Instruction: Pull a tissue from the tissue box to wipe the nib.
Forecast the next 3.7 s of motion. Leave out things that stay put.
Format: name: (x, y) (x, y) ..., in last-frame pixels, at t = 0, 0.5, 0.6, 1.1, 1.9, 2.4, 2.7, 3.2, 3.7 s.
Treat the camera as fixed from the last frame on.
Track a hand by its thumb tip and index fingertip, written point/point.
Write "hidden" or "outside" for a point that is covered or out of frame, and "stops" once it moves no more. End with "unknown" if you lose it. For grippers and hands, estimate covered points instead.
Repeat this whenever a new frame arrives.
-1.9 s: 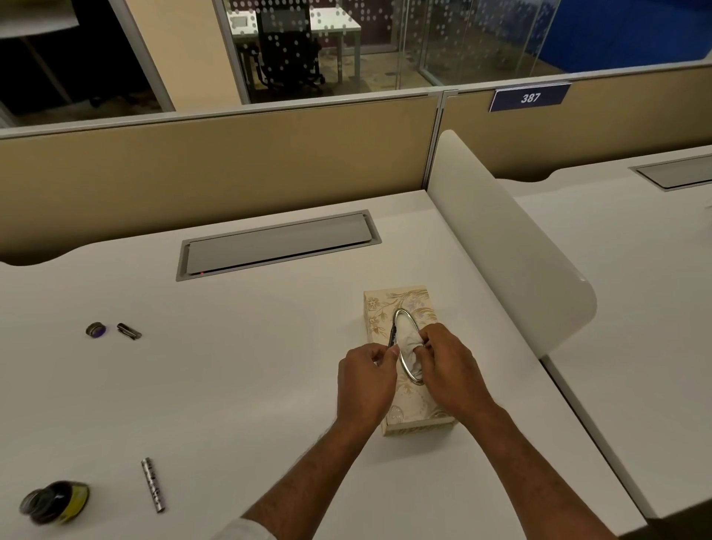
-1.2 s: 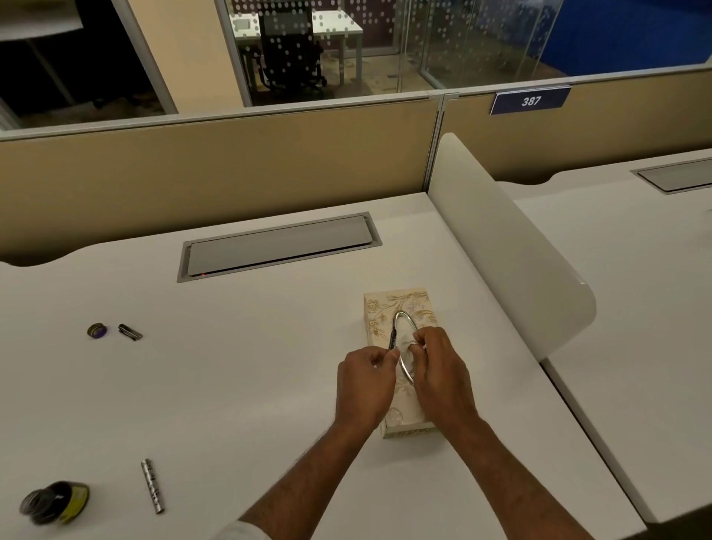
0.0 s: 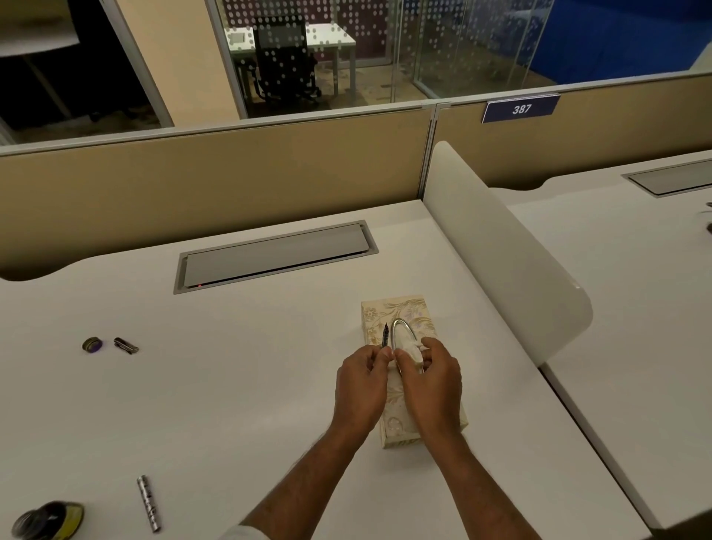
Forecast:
white paper tissue: (411, 351) (417, 352) (416, 347) (425, 345) (382, 353) (292, 461) outside outside outside
black pen nib section with red-tipped converter: (385, 341) (388, 342) (391, 341) (389, 344) (367, 390) (260, 523) outside outside outside
left hand: (385, 346)/(395, 357) (388, 347)/(396, 361) (389, 346)/(397, 360) (389, 348)/(395, 363) (367, 374)/(390, 380) (271, 495)/(295, 507) outside outside outside
right hand: (400, 347)/(417, 340) (413, 344)/(416, 347) (419, 341)/(418, 349) (445, 334)/(442, 341) (399, 367)/(390, 360) (298, 450)/(275, 458) (182, 537)/(162, 535) outside outside

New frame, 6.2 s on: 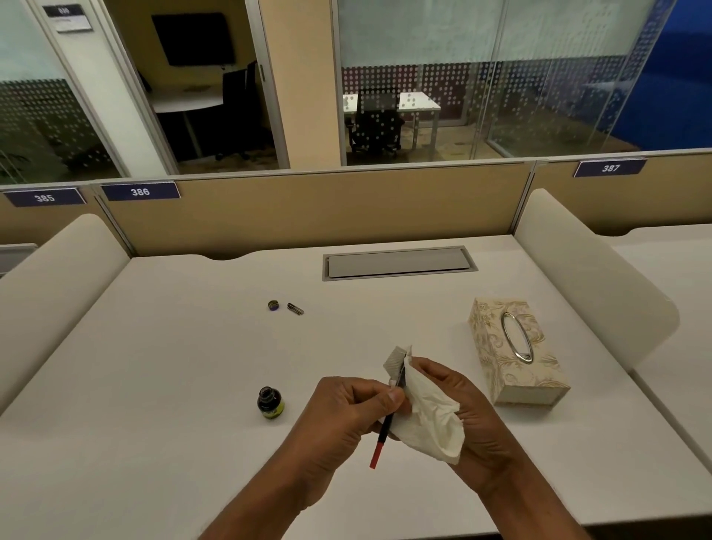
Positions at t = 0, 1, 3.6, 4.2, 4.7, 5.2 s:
white paper tissue: (426, 411) (414, 405) hidden hidden (402, 379) (354, 373)
black pen nib section with red-tipped converter: (389, 415) (374, 415) (398, 437) (395, 420) (370, 409) (331, 400)
left hand: (398, 389)/(410, 406) (382, 389)/(394, 410) (414, 410)/(421, 419) (412, 401)/(418, 409) (380, 398)/(394, 402) (337, 385)/(352, 386)
right hand: (435, 404)/(391, 376) (407, 377)/(389, 370) unknown

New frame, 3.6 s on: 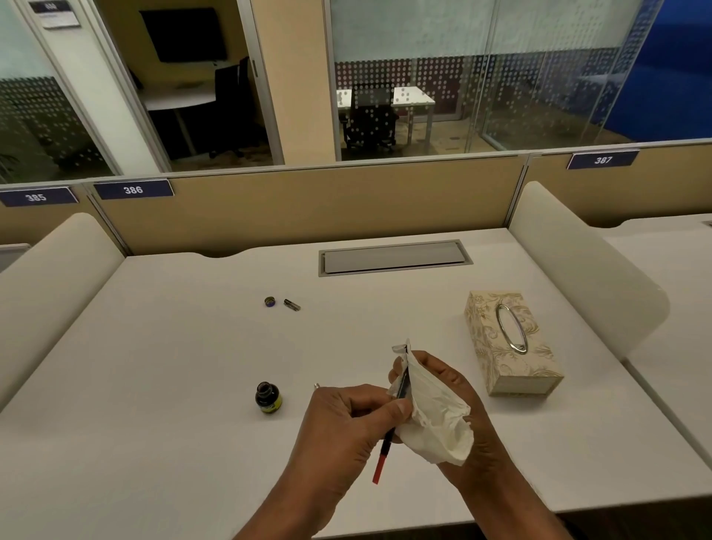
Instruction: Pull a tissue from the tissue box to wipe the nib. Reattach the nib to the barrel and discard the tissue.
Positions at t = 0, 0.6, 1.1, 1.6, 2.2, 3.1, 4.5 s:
white paper tissue: hidden hidden (396, 369) (349, 365) (291, 385) (336, 475) (246, 444)
black pen nib section with red-tipped converter: (393, 425) (390, 409) (365, 399) (326, 390) (271, 417) (314, 506) (246, 462)
left hand: (408, 400)/(415, 407) (406, 390)/(412, 398) (374, 387)/(388, 392) (332, 376)/(347, 376) (273, 402)/(292, 403) (310, 486)/(340, 489) (246, 444)/(261, 443)

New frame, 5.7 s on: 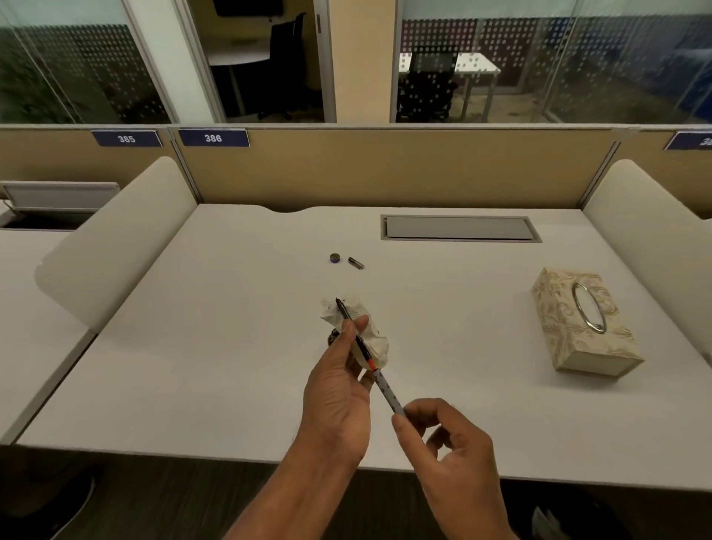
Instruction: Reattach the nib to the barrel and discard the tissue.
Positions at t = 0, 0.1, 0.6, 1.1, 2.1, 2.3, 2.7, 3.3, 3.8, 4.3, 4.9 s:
white paper tissue: (365, 331) (369, 331) (382, 332) (394, 341) (388, 339) (385, 340) (384, 345) (387, 347) (385, 347) (388, 350) (384, 358)
black pen nib section with red-tipped converter: (356, 335) (360, 336) (374, 338) (382, 335) (372, 347) (372, 347) (368, 352) (371, 352) (371, 353) (374, 355) (373, 366)
silver patterned pen barrel: (389, 395) (396, 399) (418, 410) (421, 386) (424, 391) (416, 391) (411, 392) (408, 392) (406, 391) (418, 397) (402, 412)
left hand: (353, 329)/(366, 322) (358, 327)/(369, 319) (368, 328)/(380, 319) (399, 361)/(407, 345) (399, 368)/(407, 342) (396, 368)/(404, 344) (393, 372)/(403, 350) (394, 374)/(404, 351) (393, 373)/(402, 351) (397, 373)/(406, 354) (391, 381)/(401, 369)
right hand: (391, 425)/(398, 423) (398, 429)/(406, 429) (419, 442)/(428, 443) (433, 410)/(428, 405) (434, 404)/(427, 403) (432, 394)/(416, 407) (422, 396)/(411, 414) (418, 394)/(407, 405) (411, 399)/(403, 400) (408, 404)/(411, 406) (407, 408)/(398, 425)

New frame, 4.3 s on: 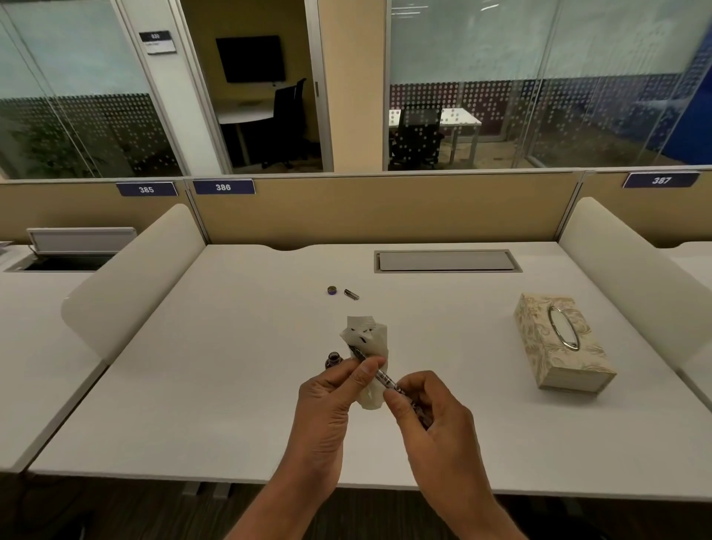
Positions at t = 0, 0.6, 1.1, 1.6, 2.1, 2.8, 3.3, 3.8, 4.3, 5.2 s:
white paper tissue: (368, 350) (367, 359) (358, 376) (336, 382) (333, 390) (335, 394) (335, 396) (335, 403) (339, 405) (476, 475)
black pen nib section with red-tipped converter: (358, 355) (359, 367) (354, 383) (369, 368) stops
silver patterned pen barrel: (393, 385) (382, 403) (369, 406) (375, 384) (378, 385) (376, 388) stops
left hand: (375, 366)/(384, 354) (372, 376)/(381, 368) (367, 389)/(374, 383) (344, 396)/(345, 385) (340, 401)/(343, 392) (341, 406)/(345, 397) (339, 408)/(344, 397) (339, 413)/(326, 403) (338, 410)/(337, 401) (482, 491)/(473, 477)
right hand: (385, 392)/(388, 395) (386, 399)/(379, 415) (365, 412)/(369, 414) (374, 391)/(374, 390) (376, 383)/(378, 389) (371, 390)/(383, 381) (370, 392)/(386, 378) (368, 395)/(387, 377) (370, 393)/(386, 374) (486, 496)/(484, 489)

